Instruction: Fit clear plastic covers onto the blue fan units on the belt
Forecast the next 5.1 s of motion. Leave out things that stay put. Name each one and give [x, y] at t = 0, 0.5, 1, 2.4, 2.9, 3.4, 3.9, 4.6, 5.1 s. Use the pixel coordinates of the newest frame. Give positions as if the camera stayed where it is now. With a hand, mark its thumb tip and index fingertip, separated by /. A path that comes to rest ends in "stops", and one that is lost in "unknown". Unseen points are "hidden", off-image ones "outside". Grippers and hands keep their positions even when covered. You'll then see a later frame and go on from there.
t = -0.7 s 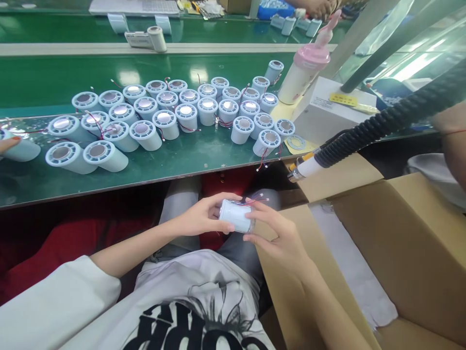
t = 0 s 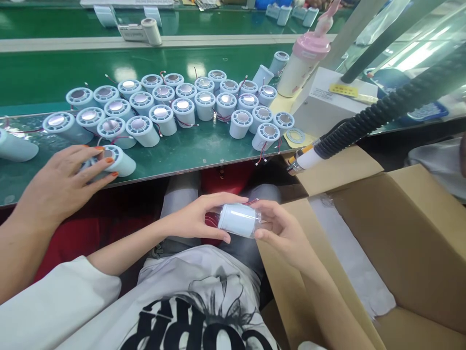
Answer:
light blue fan unit with wires: [236, 220] [237, 223] [238, 225] hidden [226, 204] [239, 213] [240, 209] [256, 220] [271, 232]
clear plastic cover: hidden hidden hidden hidden [359, 298] [333, 244] [253, 215] [262, 222] [278, 234]
right hand: [252, 230]/[251, 209] [258, 212]/[250, 213] [258, 205]/[244, 221] outside [350, 277]/[351, 282] [341, 247]/[325, 229] [262, 214]/[263, 225] [267, 241]/[270, 220] [286, 251]/[287, 224]

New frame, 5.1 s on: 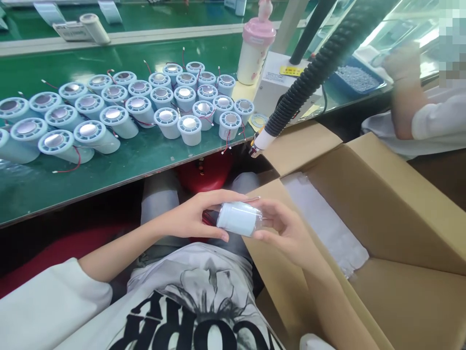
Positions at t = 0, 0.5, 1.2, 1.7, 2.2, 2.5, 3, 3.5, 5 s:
light blue fan unit with wires: [236, 218] [231, 217] [209, 198] [200, 191] [212, 206] [201, 205] [208, 201] [216, 204] [215, 213]
clear plastic cover: [243, 219] [239, 218] outside hidden hidden hidden hidden hidden hidden
clear plastic cover: hidden hidden hidden [350, 268] [327, 214] [237, 199] [220, 203] [221, 204] [223, 214]
right hand: [252, 232]/[250, 208] [249, 225]/[247, 207] outside [349, 261]/[355, 261] [354, 201]/[331, 220] [240, 207]/[230, 187] [223, 205]/[227, 214] [228, 216]/[227, 200] [235, 199]/[231, 205]

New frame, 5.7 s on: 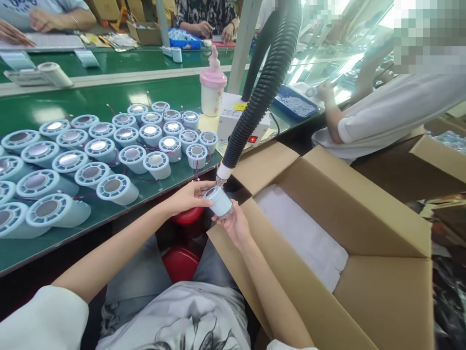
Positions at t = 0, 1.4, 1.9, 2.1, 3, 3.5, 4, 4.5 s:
light blue fan unit with wires: [218, 201] [216, 201] [212, 192] [211, 196] [180, 256] [171, 261] [171, 253] [135, 222]
clear plastic cover: [222, 206] [220, 207] [217, 198] [216, 201] [192, 257] [188, 259] [179, 253] [220, 235]
left hand: [216, 205]/[222, 186] [213, 209]/[222, 186] [208, 201]/[218, 179] [204, 204]/[214, 180] [164, 296]/[178, 232] [161, 289]/[176, 242] [164, 282]/[177, 227] [137, 236]/[139, 212]
right hand: [233, 198]/[225, 202] [231, 199]/[224, 203] [229, 191]/[219, 195] [228, 193]/[219, 197] [205, 238]/[204, 245] [198, 226]/[185, 268] [194, 273]/[192, 228] [222, 256]/[224, 231]

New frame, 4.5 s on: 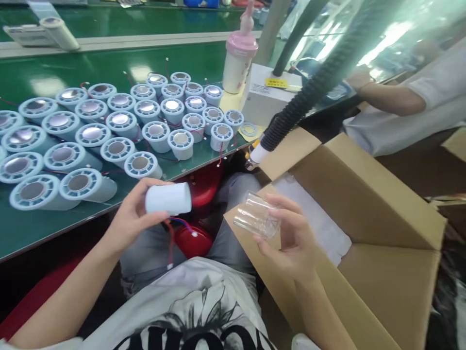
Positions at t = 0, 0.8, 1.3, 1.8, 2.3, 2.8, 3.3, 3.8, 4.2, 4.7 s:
light blue fan unit with wires: [168, 199] [211, 217] [218, 214] [225, 210] [214, 221] [195, 213] [205, 218] [203, 227] [202, 230] [203, 232]
clear plastic cover: [258, 217] outside hidden hidden hidden hidden hidden hidden hidden hidden
clear plastic cover: hidden hidden hidden [313, 225] [242, 215] [214, 217] [209, 218] [210, 226] [211, 229] [212, 230]
left hand: [172, 213]/[171, 190] [215, 205]/[218, 209] unknown
right hand: [256, 236]/[268, 213] outside [326, 243]/[325, 244] [309, 219]/[312, 215] [246, 225]/[235, 210] [212, 231]/[213, 227] [219, 218]/[221, 219] [218, 243]/[215, 214] [219, 242]/[217, 214] [219, 222]/[218, 219]

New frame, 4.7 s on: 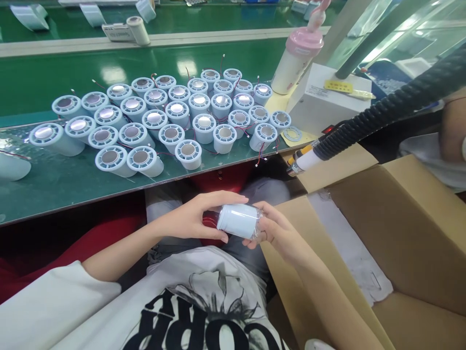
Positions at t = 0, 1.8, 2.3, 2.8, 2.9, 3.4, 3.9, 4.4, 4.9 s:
light blue fan unit with wires: [237, 221] [207, 201] [248, 205] [246, 205] [246, 205] [224, 215] [221, 209] [229, 211] [236, 211]
clear plastic cover: [243, 222] [330, 255] hidden hidden hidden hidden hidden hidden hidden
clear plastic cover: hidden hidden hidden [380, 261] [381, 242] [246, 212] [254, 208] [241, 215] [242, 213]
left hand: [228, 242]/[249, 201] [210, 185]/[215, 194] [257, 192]/[258, 198] unknown
right hand: [254, 216]/[249, 214] [374, 278]/[355, 272] outside [379, 249]/[372, 248] [386, 242]/[364, 236] [250, 223]/[240, 218] [255, 218]/[244, 200] [251, 210]/[255, 221] [249, 230]/[247, 210]

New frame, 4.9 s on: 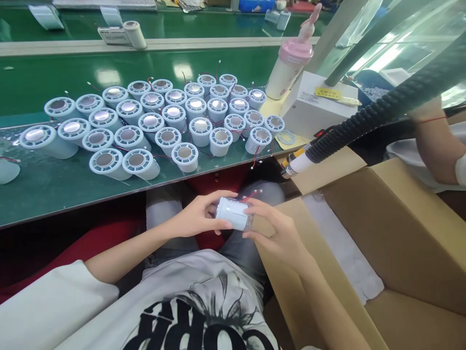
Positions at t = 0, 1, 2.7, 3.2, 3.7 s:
light blue fan unit with wires: [232, 213] [232, 226] [224, 203] [231, 202] [236, 201]
clear plastic cover: [238, 215] [239, 227] [455, 349] hidden hidden
left hand: [233, 226]/[237, 196] [222, 250]/[243, 206] [231, 193]/[233, 197] unknown
right hand: [245, 232]/[243, 212] [249, 233]/[248, 214] outside [388, 290]/[386, 293] unknown

